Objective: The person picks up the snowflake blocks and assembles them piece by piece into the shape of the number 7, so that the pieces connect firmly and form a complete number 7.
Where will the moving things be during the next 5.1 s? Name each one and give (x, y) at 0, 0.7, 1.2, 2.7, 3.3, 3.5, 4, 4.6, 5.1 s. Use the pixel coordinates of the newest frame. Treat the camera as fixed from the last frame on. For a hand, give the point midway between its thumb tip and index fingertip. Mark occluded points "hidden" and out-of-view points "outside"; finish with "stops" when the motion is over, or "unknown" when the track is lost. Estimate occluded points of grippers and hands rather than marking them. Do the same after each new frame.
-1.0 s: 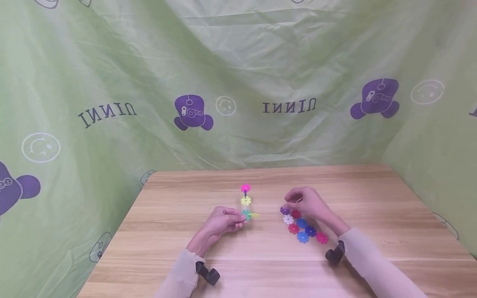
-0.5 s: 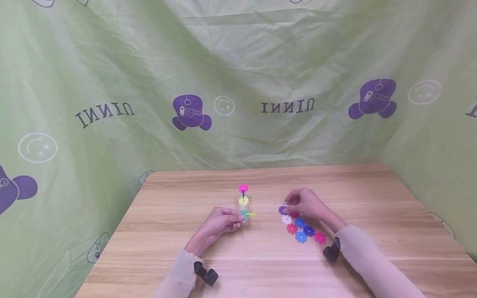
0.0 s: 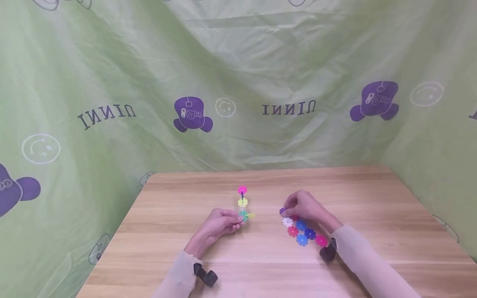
purple snowflake block: (283, 212) (283, 210) (270, 209) (258, 215) (258, 217) (257, 218) (257, 218) (256, 213) (251, 211)
right hand: (284, 214) (285, 213) (274, 212) (260, 216) (261, 218) (260, 218) (260, 218) (260, 215) (256, 211)

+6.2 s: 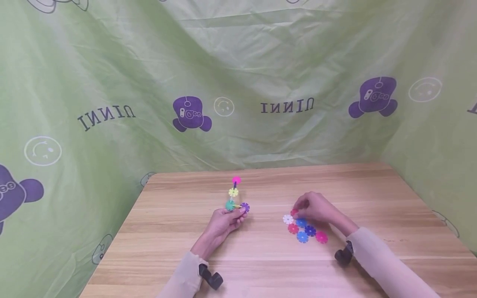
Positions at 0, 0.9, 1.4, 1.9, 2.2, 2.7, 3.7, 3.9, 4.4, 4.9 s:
red snowflake block: (294, 213) (289, 209) (270, 207) (257, 207) (256, 208) stops
right hand: (295, 216) (289, 213) (271, 208) (261, 211) (259, 212) (255, 213) (272, 207) (280, 209) (288, 220) (288, 223)

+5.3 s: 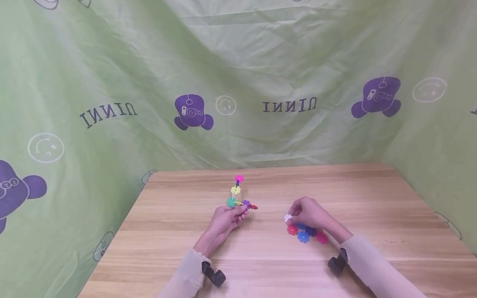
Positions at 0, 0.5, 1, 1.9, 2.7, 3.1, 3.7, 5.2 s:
multicolored snowflake block assembly: (236, 195) (235, 194) (235, 194) (237, 194) (236, 196) (236, 196) (232, 192) (225, 191)
purple snowflake block: (247, 204) (246, 204) (246, 204) (249, 205) (248, 206) (247, 205) (242, 204) (234, 201)
red snowflake block: (253, 207) (254, 207) (253, 206) (257, 207) (255, 209) (253, 208) (249, 205) (242, 203)
white snowflake block: (288, 219) (288, 219) (273, 211) (266, 210) (262, 210) (259, 210) (256, 208) (248, 205)
right hand: (290, 223) (291, 220) (278, 211) (268, 211) (264, 213) (264, 211) (260, 210) (301, 226)

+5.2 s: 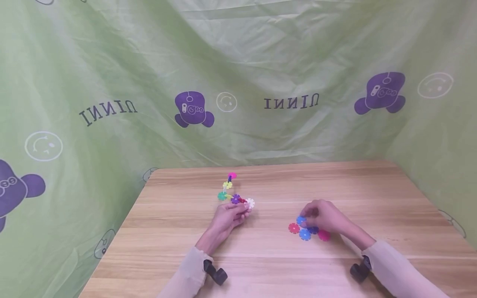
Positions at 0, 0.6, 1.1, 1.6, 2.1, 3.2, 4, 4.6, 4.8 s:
blue snowflake block: (302, 221) (301, 219) (282, 206) (268, 205) (263, 206) stops
right hand: (303, 224) (303, 223) (286, 210) (272, 209) (267, 210) (263, 212) (265, 210) (289, 218) (291, 224)

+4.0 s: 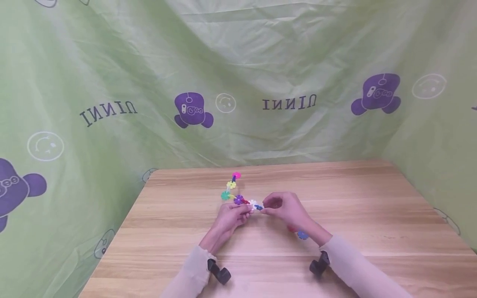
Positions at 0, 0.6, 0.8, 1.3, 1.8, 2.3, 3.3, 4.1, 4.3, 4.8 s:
coral snowflake block: (291, 228) (291, 228) (291, 228) (292, 227) (292, 227) (282, 215) (271, 207) (268, 209) stops
right hand: (263, 209) (287, 217) (289, 223) (291, 230) (293, 230) (285, 217) (275, 208) (271, 210) stops

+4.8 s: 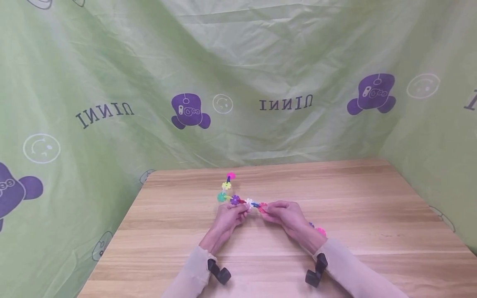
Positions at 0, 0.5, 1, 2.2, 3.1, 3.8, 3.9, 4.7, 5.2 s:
dark blue snowflake block: (311, 225) (311, 225) (311, 225) (309, 226) (300, 222) (271, 209) (268, 208) stops
left hand: (250, 207) (256, 207) stops
right hand: (267, 209) (265, 206) (264, 207) (309, 231) (301, 224) (275, 213) (273, 212) (270, 213) (269, 214)

